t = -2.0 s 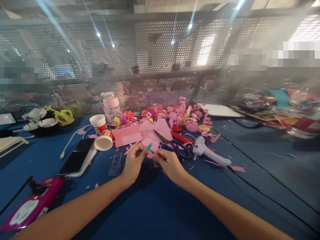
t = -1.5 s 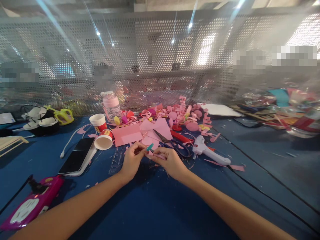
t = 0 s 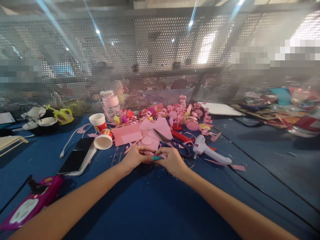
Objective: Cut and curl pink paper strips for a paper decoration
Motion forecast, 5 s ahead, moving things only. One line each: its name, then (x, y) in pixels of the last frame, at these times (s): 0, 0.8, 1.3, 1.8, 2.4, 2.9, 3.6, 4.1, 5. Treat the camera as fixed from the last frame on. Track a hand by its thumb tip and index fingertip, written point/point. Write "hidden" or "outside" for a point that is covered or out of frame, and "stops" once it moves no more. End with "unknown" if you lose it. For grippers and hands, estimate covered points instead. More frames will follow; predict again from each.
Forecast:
pink paper strip: (154, 154) (155, 154) (158, 168) (156, 174) (155, 155) (146, 145) (144, 141) stops
left hand: (157, 158)/(155, 152) (154, 152)/(152, 149) (155, 159)/(153, 147) (156, 167)/(156, 147) (155, 147)/(155, 153) (146, 139)/(148, 140) (145, 142)/(143, 136) (146, 142)/(143, 147) (145, 139)/(143, 146)
right hand: (154, 159)/(154, 159) (155, 151)/(160, 157) (156, 147)/(162, 157) (150, 160)/(157, 166) (157, 146)/(159, 152) (150, 137)/(147, 140) (145, 137)/(147, 144) stops

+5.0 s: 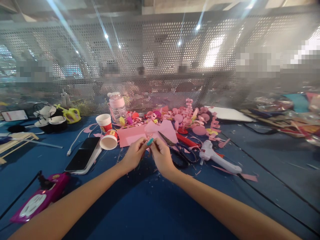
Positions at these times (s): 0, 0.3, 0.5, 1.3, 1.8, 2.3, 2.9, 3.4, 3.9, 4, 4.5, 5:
left hand: (151, 142)/(148, 148) (150, 141)/(148, 151) (150, 141)/(148, 149) (151, 142)/(150, 147) (150, 142)/(149, 145) (151, 143)/(149, 146) (149, 140)/(147, 147) (149, 141)/(147, 147) (148, 142)/(147, 149) (148, 142)/(147, 150) (144, 139)/(147, 147) (147, 142)/(145, 151)

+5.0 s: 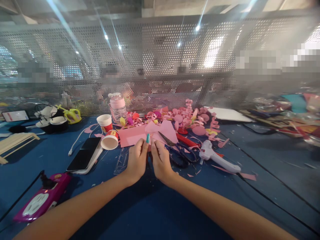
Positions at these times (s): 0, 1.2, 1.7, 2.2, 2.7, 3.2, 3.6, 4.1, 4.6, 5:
right hand: (152, 144)/(151, 152) (151, 143)/(153, 153) (153, 142)/(154, 152) (152, 144)/(151, 151) (155, 141)/(155, 151) (155, 142)/(156, 151) (155, 144)/(155, 152) (156, 142)/(155, 150) (152, 137)/(153, 147) (151, 138)/(154, 148)

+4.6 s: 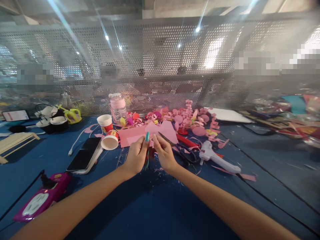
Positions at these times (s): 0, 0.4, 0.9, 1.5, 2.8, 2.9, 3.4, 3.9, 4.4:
pink paper strip: (151, 141) (150, 141) (146, 145) (139, 150) (146, 143) (150, 141) (143, 144) (140, 148) (138, 147)
left hand: (149, 139)/(148, 148) (149, 141)/(148, 148) (150, 140)/(152, 145) (153, 145)/(149, 150) (146, 143)/(146, 149) (144, 139)/(143, 149) (149, 145)/(145, 154) (150, 148)/(148, 150) (148, 145)/(146, 139)
right hand: (153, 138)/(153, 147) (151, 138)/(154, 148) (156, 134)/(157, 144) (152, 140)/(154, 149) (151, 146)/(151, 147) (159, 143)/(153, 143) (154, 146)/(152, 152) (152, 148)/(153, 155) (154, 146)/(154, 152)

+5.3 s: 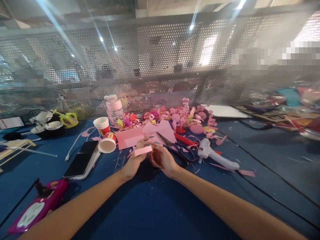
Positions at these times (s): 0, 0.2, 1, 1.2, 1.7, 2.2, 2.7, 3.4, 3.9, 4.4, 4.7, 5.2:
pink paper strip: (143, 150) (148, 145) (156, 142) (158, 141) (158, 149) (163, 146) (161, 149) (158, 145) (158, 144) (161, 148) (159, 151) (159, 151)
left hand: (148, 150)/(152, 144) (148, 150)/(152, 144) (147, 147)/(144, 147) (147, 147)/(144, 146) (150, 148)/(146, 155) (150, 150)/(150, 153) (149, 148)/(153, 145) (150, 151)/(145, 146) (151, 157)/(150, 154) (148, 155)/(146, 155) (146, 151)/(148, 155) (147, 149)/(147, 157)
right hand: (153, 146)/(152, 152) (153, 146)/(152, 155) (153, 148)/(150, 154) (151, 150)/(150, 156) (150, 150)/(149, 157) (152, 143)/(150, 158) (150, 144)/(151, 154) (149, 148)/(150, 155) (150, 145)/(153, 154) (150, 144)/(152, 157) (149, 148)/(151, 159) (148, 147)/(149, 157)

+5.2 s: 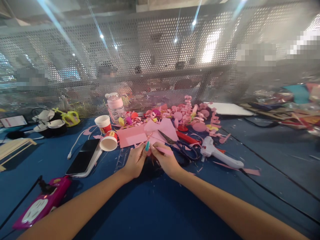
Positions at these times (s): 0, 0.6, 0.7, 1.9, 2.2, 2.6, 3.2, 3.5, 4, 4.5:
pink paper strip: (162, 149) (158, 147) (159, 147) (161, 147) (152, 148) (156, 142) (156, 144) stops
left hand: (149, 148)/(149, 155) (151, 155)/(150, 151) (151, 155)/(150, 152) (147, 150)/(148, 155) (147, 154)/(148, 156) (153, 161)/(148, 147) (151, 154)/(148, 154) (150, 154)/(148, 156) (146, 145)/(147, 155) (149, 147)/(150, 154)
right hand: (150, 146)/(151, 156) (151, 145)/(152, 154) (151, 145)/(151, 155) (151, 146)/(155, 154) (150, 153)/(154, 163) (149, 147)/(152, 154) (150, 143)/(152, 155) (150, 144)/(152, 156) (151, 143)/(155, 158) (152, 143)/(155, 156)

